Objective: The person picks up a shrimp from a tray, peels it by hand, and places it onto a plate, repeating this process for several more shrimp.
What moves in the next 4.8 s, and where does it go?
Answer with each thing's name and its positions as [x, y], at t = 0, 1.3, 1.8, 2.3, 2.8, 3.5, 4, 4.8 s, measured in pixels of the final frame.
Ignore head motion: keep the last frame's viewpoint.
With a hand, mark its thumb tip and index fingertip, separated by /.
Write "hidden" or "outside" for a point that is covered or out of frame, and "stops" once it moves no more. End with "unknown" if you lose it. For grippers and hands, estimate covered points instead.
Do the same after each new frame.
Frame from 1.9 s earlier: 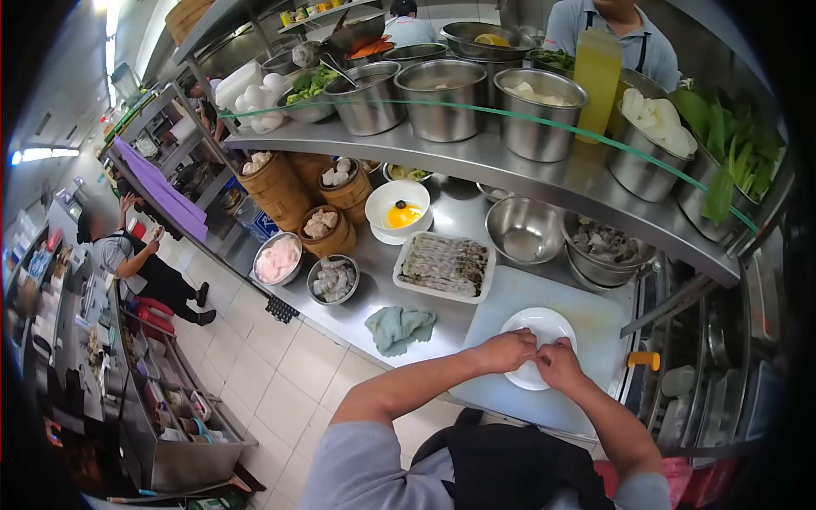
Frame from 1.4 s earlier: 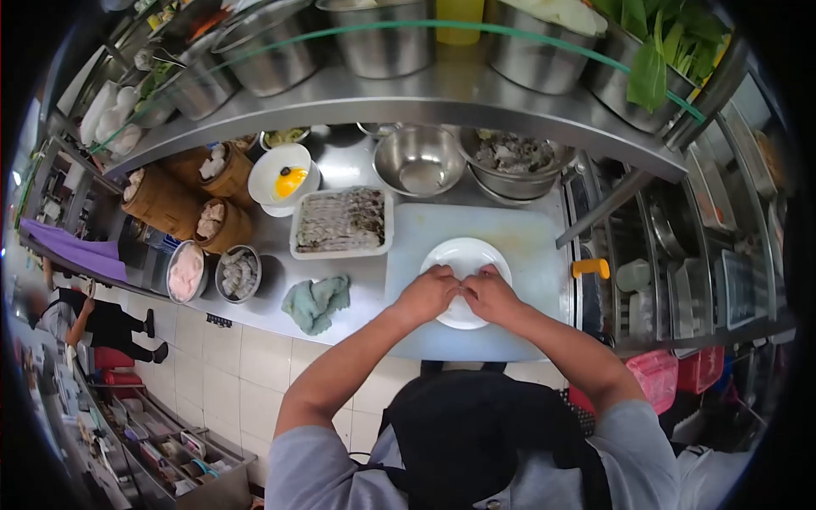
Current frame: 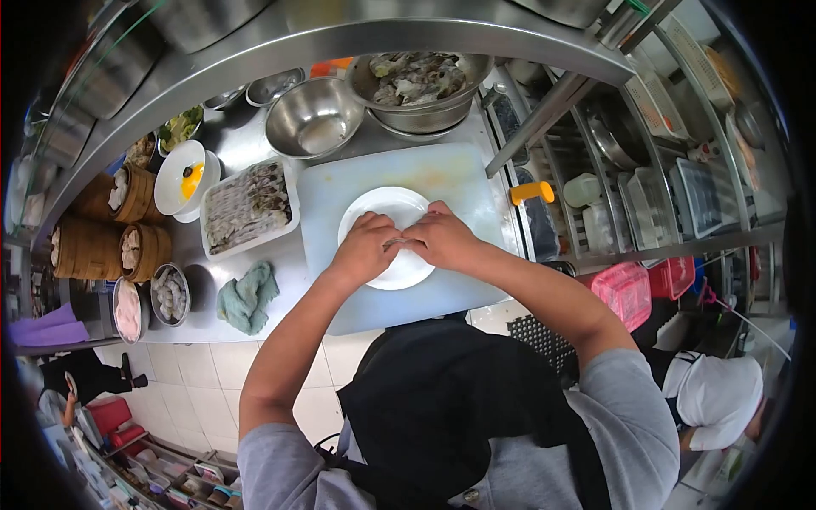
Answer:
raw shrimp: [399, 241] [371, 243] [372, 237] [229, 225] [229, 227] [232, 225] hidden hidden
left hand: [400, 248]/[398, 240] [367, 253]/[368, 249] [340, 249]/[341, 237] [212, 241]/[209, 238] [214, 240]/[210, 236] [215, 244]/[193, 221] [344, 117]/[338, 92] [376, 73]/[384, 79]
right hand: [411, 242]/[414, 244] [380, 250]/[380, 250] [398, 241]/[403, 237] [250, 227]/[262, 222] [247, 223]/[254, 218] [254, 220]/[261, 207] [428, 263]/[432, 251] [457, 179]/[457, 162]

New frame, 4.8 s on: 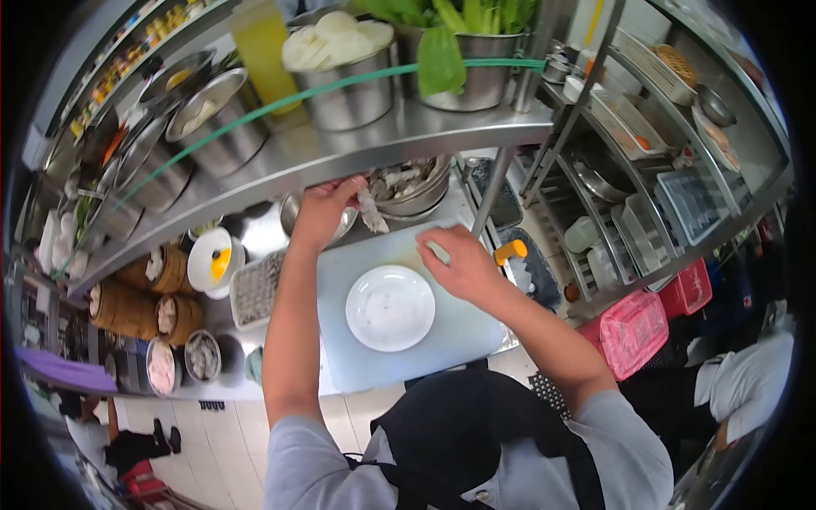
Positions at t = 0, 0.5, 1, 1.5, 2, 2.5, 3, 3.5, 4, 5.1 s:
raw shrimp: [371, 210] [370, 281] [389, 292] [397, 307] [397, 308] [397, 306] [385, 313] [382, 315] [383, 314] [375, 311]
left hand: [353, 178]/[362, 181] [365, 273]/[366, 260] [384, 304]/[384, 287] [392, 320]/[393, 308] [395, 315]/[394, 311] [394, 315]/[394, 313] [379, 323]/[378, 310] [381, 321]/[380, 312] [380, 321]/[378, 317] [371, 319]/[371, 316]
right hand: [422, 254]/[421, 241] [365, 289]/[373, 284] [395, 292]/[396, 281] [407, 309]/[410, 306] [405, 311]/[408, 312] [409, 311]/[412, 311] [397, 315]/[393, 310] [391, 317]/[390, 314] [389, 316]/[391, 317] [378, 314]/[380, 314]

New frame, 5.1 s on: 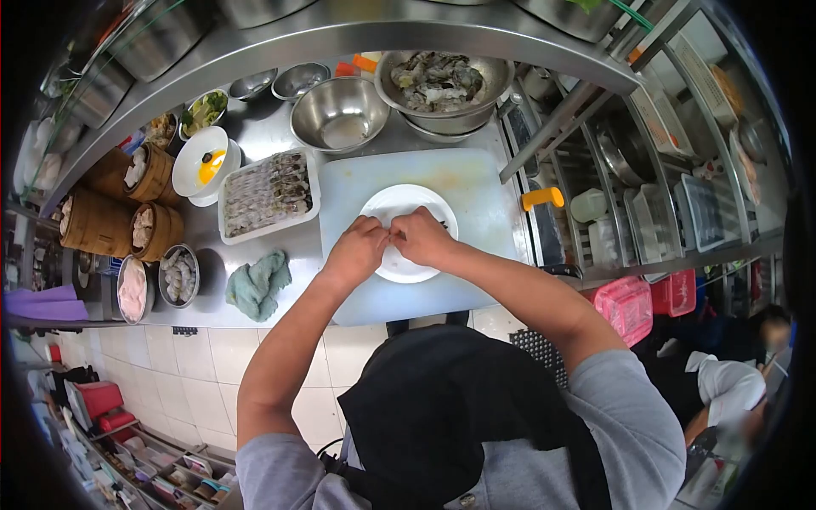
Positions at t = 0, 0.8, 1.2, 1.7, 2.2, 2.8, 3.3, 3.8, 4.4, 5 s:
raw shrimp: [390, 235] [385, 233] [386, 232] [389, 231] [389, 231] [406, 230] [418, 227] [408, 229] [396, 230] [276, 221]
left hand: [385, 243]/[385, 239] [379, 239]/[380, 238] [379, 236]/[379, 234] [385, 235]/[385, 232] [385, 233]/[387, 232] [402, 235]/[402, 229] [413, 236]/[415, 230] [382, 240]/[387, 226] [376, 238]/[378, 230] [250, 233]/[252, 219]
right hand: [392, 238]/[394, 239] [391, 237]/[393, 240] [391, 235]/[393, 237] [395, 234]/[397, 236] [398, 232]/[397, 235] [411, 233]/[413, 235] [424, 233]/[424, 232] [438, 230]/[442, 231] [417, 232]/[417, 230] [311, 219]/[314, 216]

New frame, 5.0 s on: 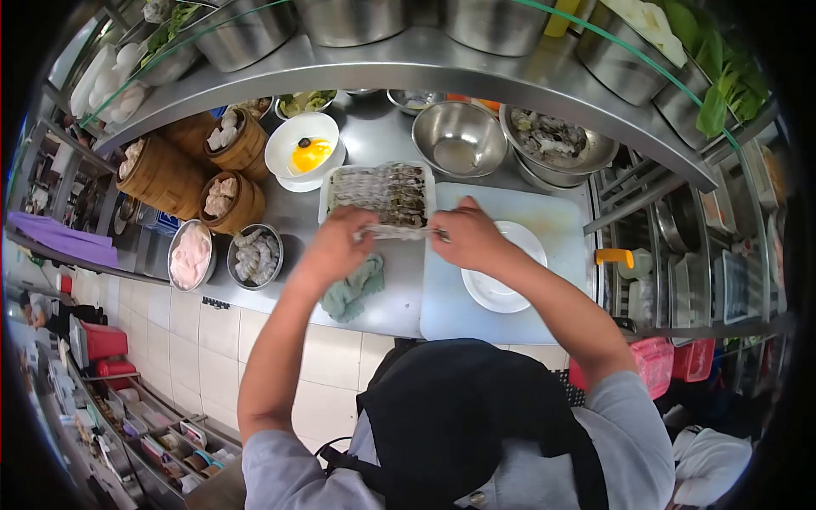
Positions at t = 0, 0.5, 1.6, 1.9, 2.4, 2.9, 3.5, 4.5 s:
green cloth: [353, 289] [353, 289] [353, 289] [353, 289] [353, 289] [347, 304] [340, 270] [373, 279]
raw shrimp: [400, 231] [364, 224] hidden hidden hidden hidden hidden hidden
left hand: [369, 236]/[374, 223] [339, 230]/[338, 219] [347, 184]/[338, 164] [337, 241]/[344, 236] [366, 149]/[359, 153] [334, 279]/[333, 264] [397, 268]/[399, 253] [567, 168]/[559, 177]
right hand: [436, 237]/[440, 235] [388, 224]/[396, 224] [374, 194]/[381, 164] [364, 154]/[380, 156] [383, 232]/[397, 235] [345, 283]/[345, 267] [403, 290]/[399, 277] [581, 228]/[595, 200]

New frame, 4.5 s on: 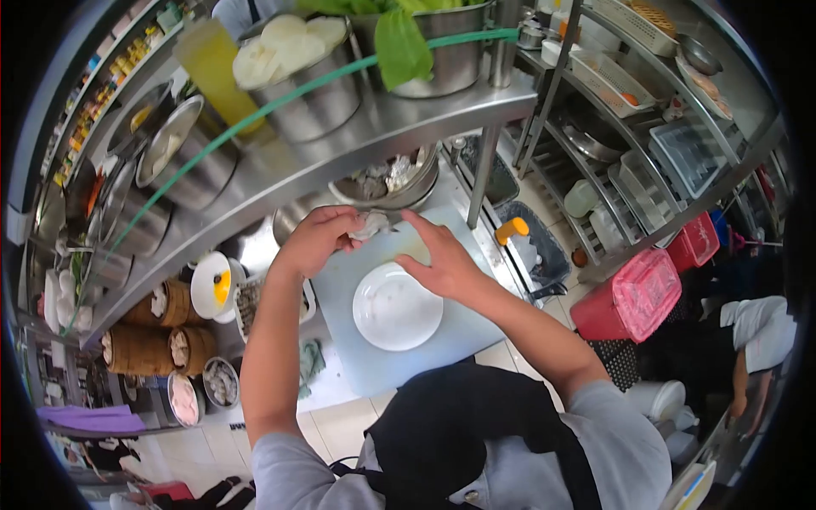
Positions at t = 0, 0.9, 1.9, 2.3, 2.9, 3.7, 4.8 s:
raw shrimp: [371, 226] [399, 311] [401, 308] [407, 308] [397, 304] [399, 301] [405, 304]
left hand: [356, 212]/[363, 219] [384, 321]/[383, 307] [395, 319]/[394, 308] [407, 314]/[407, 303] [396, 298]/[398, 298] [396, 301]/[399, 300] [401, 311]/[401, 308]
right hand: [408, 252]/[409, 216] [415, 316]/[417, 310] [416, 310]/[414, 306] [422, 309]/[419, 302] [409, 301]/[407, 290] [404, 309]/[412, 305] [410, 307]/[413, 305]

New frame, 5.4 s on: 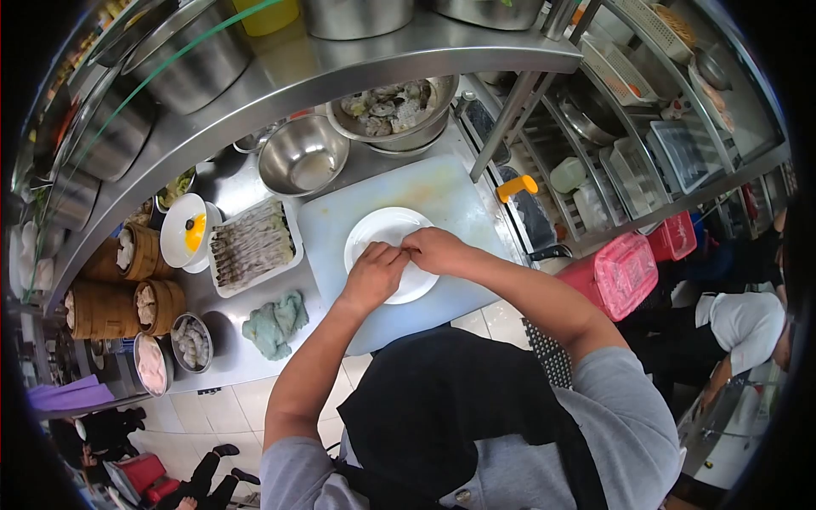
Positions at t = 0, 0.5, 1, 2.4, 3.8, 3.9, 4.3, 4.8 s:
raw shrimp: [404, 252] [401, 258] [421, 256] [396, 248] [407, 236] [409, 234] [399, 245] [286, 286]
left hand: [397, 265]/[404, 257] [402, 266]/[406, 254] [405, 262]/[415, 257] [403, 253]/[404, 242] [415, 240]/[411, 227] [415, 236]/[411, 226] [398, 221]/[398, 219] [271, 240]/[279, 241]
right hand: [411, 252]/[409, 253] [409, 251]/[408, 252] [418, 250]/[425, 255] [408, 248]/[416, 245] [412, 224]/[421, 235] [415, 221]/[424, 233] [439, 211]/[441, 224] [564, 166]/[573, 153]

